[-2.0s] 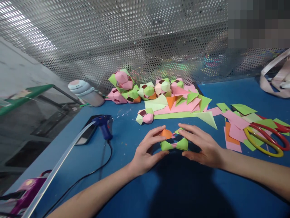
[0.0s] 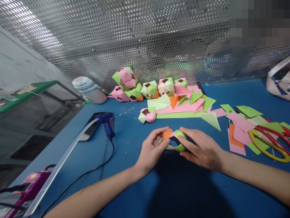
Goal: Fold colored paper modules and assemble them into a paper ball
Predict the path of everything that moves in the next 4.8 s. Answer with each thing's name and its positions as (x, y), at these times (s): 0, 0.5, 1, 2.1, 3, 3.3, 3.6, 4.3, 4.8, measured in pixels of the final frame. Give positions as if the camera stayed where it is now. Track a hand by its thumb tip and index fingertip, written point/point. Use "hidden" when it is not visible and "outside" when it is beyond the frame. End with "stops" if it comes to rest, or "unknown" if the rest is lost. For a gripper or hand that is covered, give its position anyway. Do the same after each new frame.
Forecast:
left hand: (170, 140)/(168, 129) (171, 141)/(168, 130) (171, 142)/(168, 131) (172, 148)/(170, 128) (170, 146)/(170, 127) (169, 146)/(169, 128) (169, 149)/(171, 130) (168, 152)/(172, 133) (169, 149)/(174, 133)
right hand: (184, 151)/(178, 138) (183, 150)/(175, 138) (183, 150)/(175, 139) (186, 149)/(179, 130) (185, 150)/(180, 130) (185, 150)/(180, 130) (187, 152)/(181, 132) (187, 155)/(180, 135) (186, 153)/(178, 136)

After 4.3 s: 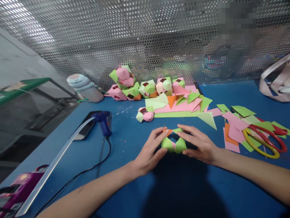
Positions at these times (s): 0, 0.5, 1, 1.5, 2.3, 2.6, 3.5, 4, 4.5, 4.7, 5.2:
green and orange paper half-ball: (174, 141) (174, 142) (174, 141) (173, 142) (174, 138) (176, 130) (180, 121) (179, 123) (175, 131) (174, 134) (174, 133)
pink and pale green paper half-ball: (145, 114) (145, 114) (145, 114) (145, 114) (145, 114) (146, 114) (154, 121) (156, 126) (157, 130) (158, 131) (160, 133)
left hand: (166, 150)/(170, 131) (166, 147)/(171, 131) (168, 147)/(170, 130) (169, 147)/(170, 129) (165, 141)/(167, 126) (151, 120)/(149, 107) (147, 108)/(155, 107) (145, 115)/(155, 112) (142, 120)/(155, 114) (145, 123)/(154, 116) (152, 127)/(159, 120)
right hand: (184, 153)/(177, 133) (183, 151)/(176, 134) (183, 150)/(177, 130) (182, 150)/(175, 131) (182, 140)/(177, 128) (186, 129)/(181, 123) (187, 126)/(184, 118) (186, 132)/(185, 119) (181, 145)/(180, 122) (179, 147)/(179, 120) (178, 146)/(177, 119)

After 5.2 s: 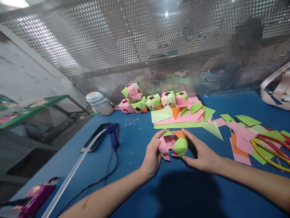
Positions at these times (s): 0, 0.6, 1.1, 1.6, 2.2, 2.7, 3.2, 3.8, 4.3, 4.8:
green and orange paper half-ball: (180, 144) (179, 144) (180, 146) (182, 148) (181, 150) (180, 150) (179, 148) (177, 148) (181, 146) (182, 146)
pink and pale green paper half-ball: (166, 144) (169, 147) stops
left hand: (159, 138)/(165, 131) (166, 142)/(168, 132) (169, 148)/(172, 134) (163, 143)/(167, 134) (165, 146)/(170, 135) (165, 146)/(170, 135) (166, 144)/(171, 135) (166, 142)/(169, 135) (174, 157)/(175, 140) (171, 156)/(173, 141)
right hand: (184, 157)/(182, 129) (179, 157)/(178, 129) (180, 156)/(176, 131) (182, 160)/(179, 134) (183, 162)/(179, 139) (182, 162)/(178, 137) (180, 160)/(176, 136) (177, 160)/(175, 136) (181, 157)/(179, 133) (181, 156)/(180, 132)

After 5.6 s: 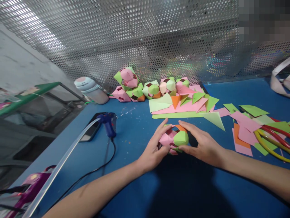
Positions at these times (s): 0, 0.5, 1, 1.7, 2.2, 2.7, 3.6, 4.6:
green and orange paper half-ball: (180, 137) (180, 138) (179, 138) (179, 138) (178, 138) (177, 141) (177, 144) (182, 143)
left hand: (169, 145)/(173, 126) (169, 141)/(174, 129) (170, 140)/(174, 129) (165, 136)/(167, 121) (168, 137)/(169, 122) (164, 139)/(169, 126) (165, 143)/(172, 132) (174, 149)/(175, 128)
right hand: (180, 148)/(179, 123) (179, 149)/(178, 124) (179, 149)/(178, 123) (179, 149)/(177, 124) (179, 150)/(176, 125) (181, 152)/(178, 127) (182, 152)/(175, 134) (184, 152)/(176, 131)

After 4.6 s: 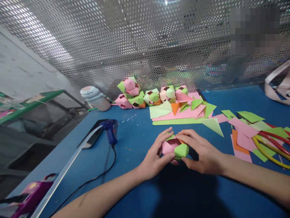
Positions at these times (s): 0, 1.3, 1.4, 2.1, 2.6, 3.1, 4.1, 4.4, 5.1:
green and orange paper half-ball: (181, 149) (180, 145) (181, 144) (180, 138) (181, 139) stops
pink and pale green paper half-ball: (169, 147) (168, 147) (169, 146) (170, 139) (169, 140) (169, 142) stops
left hand: (174, 156)/(174, 135) (168, 145)/(169, 129) (167, 144)/(169, 128) (172, 147)/(167, 125) (171, 147)/(167, 126) (171, 148)/(167, 127) (171, 146)/(167, 127) (171, 147)/(168, 128) (175, 147)/(172, 130)
right hand: (184, 158)/(176, 138) (182, 149)/(180, 132) (183, 144)/(182, 132) (184, 149)/(177, 129) (186, 149)/(178, 128) (187, 148)/(178, 129) (186, 148)/(178, 128) (182, 147)/(178, 129) (182, 146)/(178, 128)

